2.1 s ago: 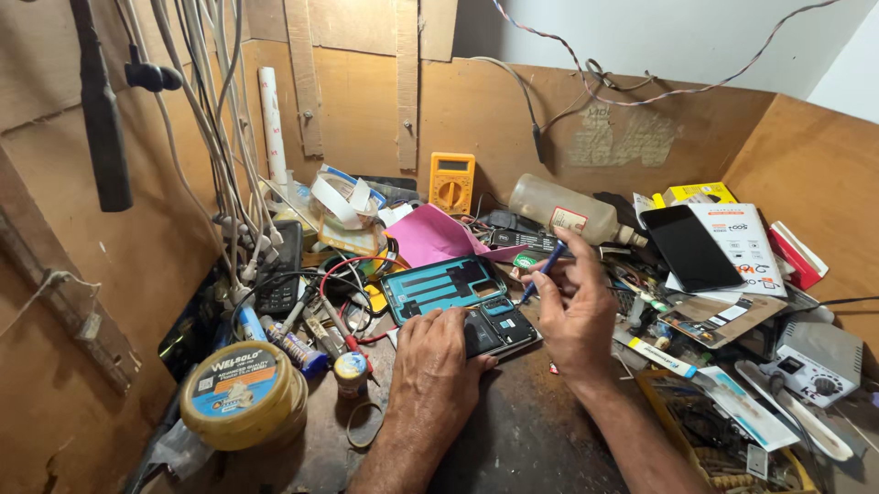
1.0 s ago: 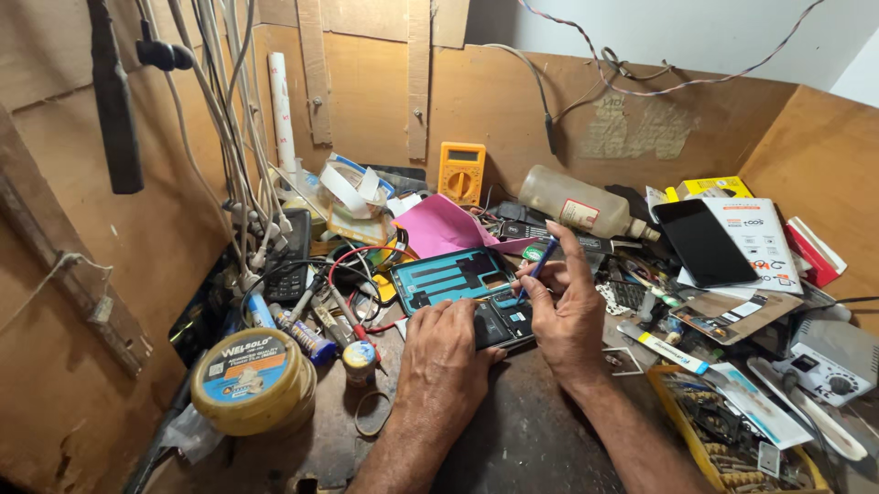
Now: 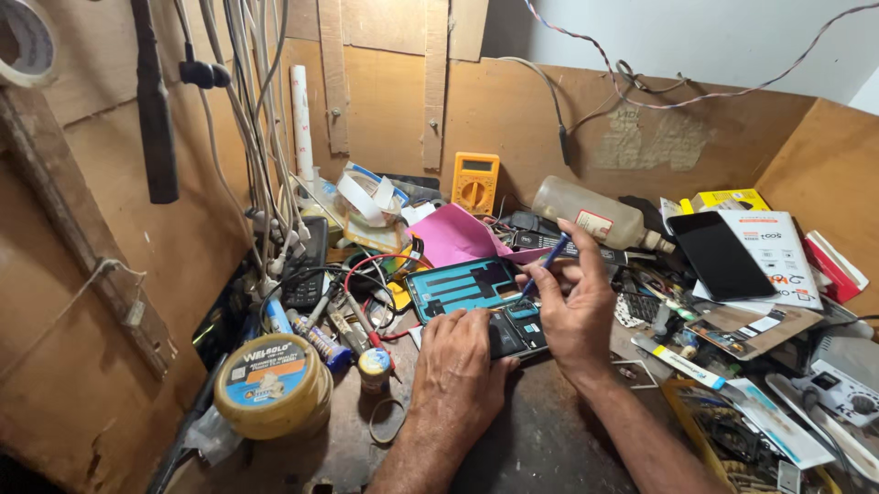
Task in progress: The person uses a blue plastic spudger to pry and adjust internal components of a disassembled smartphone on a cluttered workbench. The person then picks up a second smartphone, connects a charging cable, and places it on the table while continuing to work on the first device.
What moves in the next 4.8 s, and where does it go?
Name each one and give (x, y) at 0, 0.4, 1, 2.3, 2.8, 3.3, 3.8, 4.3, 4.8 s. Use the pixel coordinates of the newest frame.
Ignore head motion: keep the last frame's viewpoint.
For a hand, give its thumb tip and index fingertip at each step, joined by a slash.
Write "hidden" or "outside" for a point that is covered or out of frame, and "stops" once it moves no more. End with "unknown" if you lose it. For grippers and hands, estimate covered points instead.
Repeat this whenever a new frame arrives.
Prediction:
blue precision screwdriver: (545, 263) (541, 263) (534, 262) (532, 263) (529, 262) (530, 262) (531, 256) stops
right hand: (533, 267)/(559, 221) (526, 265)/(555, 222) (516, 270)/(544, 223) (517, 276)/(539, 223) (512, 273)/(537, 218) (506, 276)/(540, 221) (512, 275)/(540, 218) (495, 273)/(528, 214) (504, 271)/(539, 209)

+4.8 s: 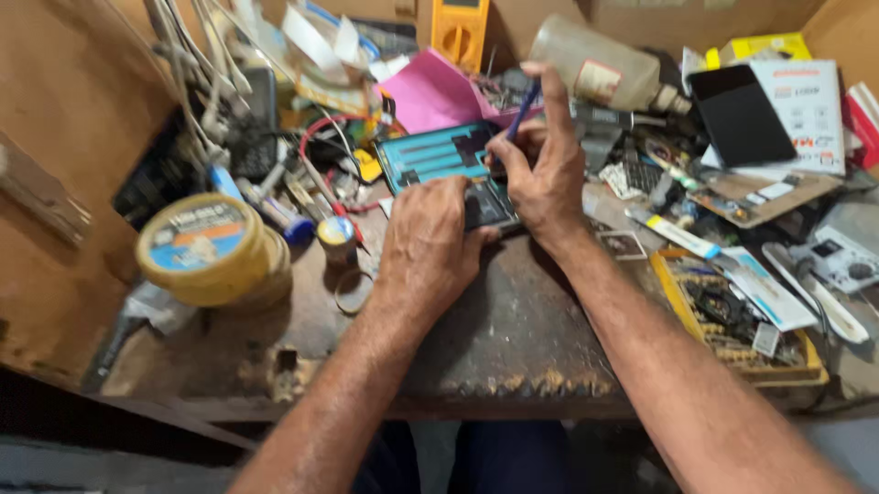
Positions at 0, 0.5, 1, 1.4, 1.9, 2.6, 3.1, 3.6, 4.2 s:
blue precision screwdriver: (519, 118) (523, 130) (521, 135) (527, 133) (521, 131) (524, 131) (574, 129) (576, 135) (580, 143)
right hand: (493, 143)/(536, 61) (507, 136)/(534, 70) (518, 131)/(534, 83) (525, 132)/(542, 82) (503, 138)/(527, 84) (507, 148)/(545, 82) (559, 140)/(619, 77) (560, 144)/(616, 85) (564, 148)/(611, 92)

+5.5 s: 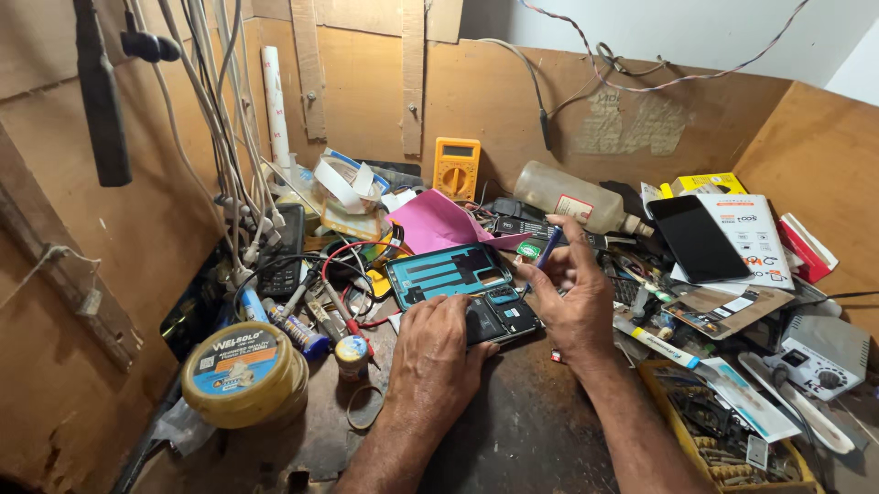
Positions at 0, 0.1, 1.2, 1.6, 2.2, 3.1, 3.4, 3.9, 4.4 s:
blue precision screwdriver: (544, 257) (545, 256) (546, 256) (543, 256) (547, 261) (545, 253) (557, 256) (571, 264) (581, 274)
right hand: (523, 270)/(552, 215) (527, 265)/(552, 216) (529, 260)/(552, 218) (539, 253)/(554, 215) (540, 252)/(556, 212) (525, 265)/(559, 211) (547, 264)/(584, 205) (558, 273)/(601, 221) (567, 284)/(607, 233)

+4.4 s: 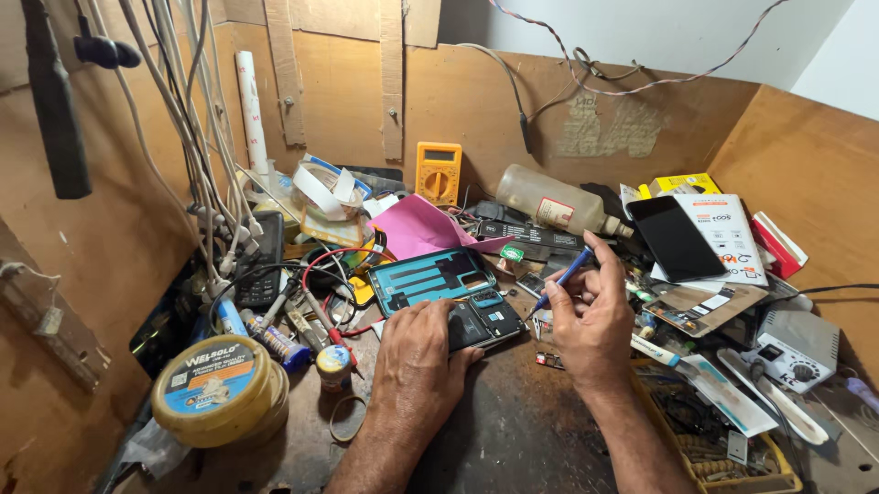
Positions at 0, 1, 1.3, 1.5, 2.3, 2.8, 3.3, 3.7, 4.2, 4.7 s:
blue precision screwdriver: (564, 276) (564, 276) (554, 274) (553, 273) (545, 274) (538, 283) (537, 283) (534, 283) (527, 281) (534, 279)
right hand: (550, 285)/(588, 234) (550, 281)/(587, 235) (543, 277)/(578, 230) (543, 275)/(577, 228) (533, 276)/(565, 232) (526, 285)/(551, 241) (522, 285)/(550, 240) (518, 286)/(544, 240) (511, 291)/(533, 237) (518, 287)/(548, 236)

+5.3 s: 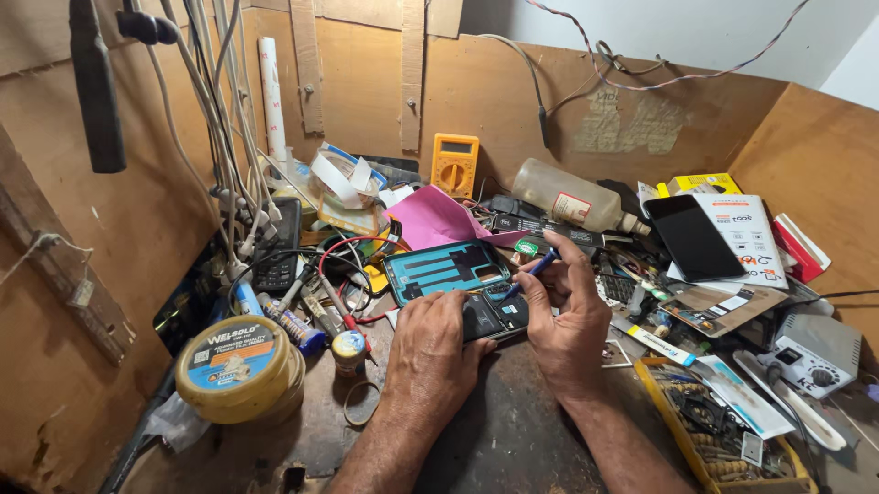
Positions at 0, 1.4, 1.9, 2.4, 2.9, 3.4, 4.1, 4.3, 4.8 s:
blue precision screwdriver: (533, 273) (546, 262) (537, 260) (542, 259) (527, 270) (559, 267) (568, 257) (561, 246) (563, 254)
left hand: (489, 348)/(465, 299) (488, 349)/(465, 294) (487, 347)/(464, 298) (487, 351)/(464, 297) (488, 351)/(464, 296) (488, 351)/(466, 295) (485, 348)/(492, 308) (477, 351)/(495, 312) (463, 366)/(494, 319)
right hand: (519, 275)/(546, 231) (535, 271)/(571, 218) (523, 270)/(552, 219) (525, 271)/(562, 218) (517, 278)/(534, 234) (549, 266)/(583, 226) (553, 259)/(599, 217) (547, 249)/(587, 206) (547, 257)/(587, 217)

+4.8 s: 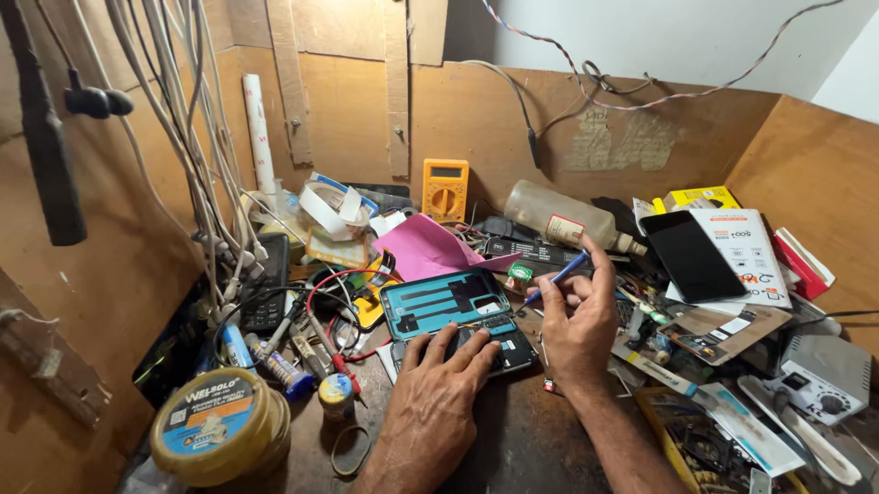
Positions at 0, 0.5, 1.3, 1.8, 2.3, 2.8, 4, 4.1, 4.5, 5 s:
blue precision screwdriver: (559, 276) (547, 276) (535, 274) (524, 276) (519, 278) (517, 280) (553, 274) stops
right hand: (544, 279)/(582, 237) (533, 281)/(566, 234) (516, 282)/(547, 236) (506, 285)/(534, 237) (502, 289)/(533, 237) (499, 291)/(532, 239) (536, 282)/(571, 233) (536, 282)/(571, 233) (540, 284)/(573, 235) (535, 286)/(565, 237)

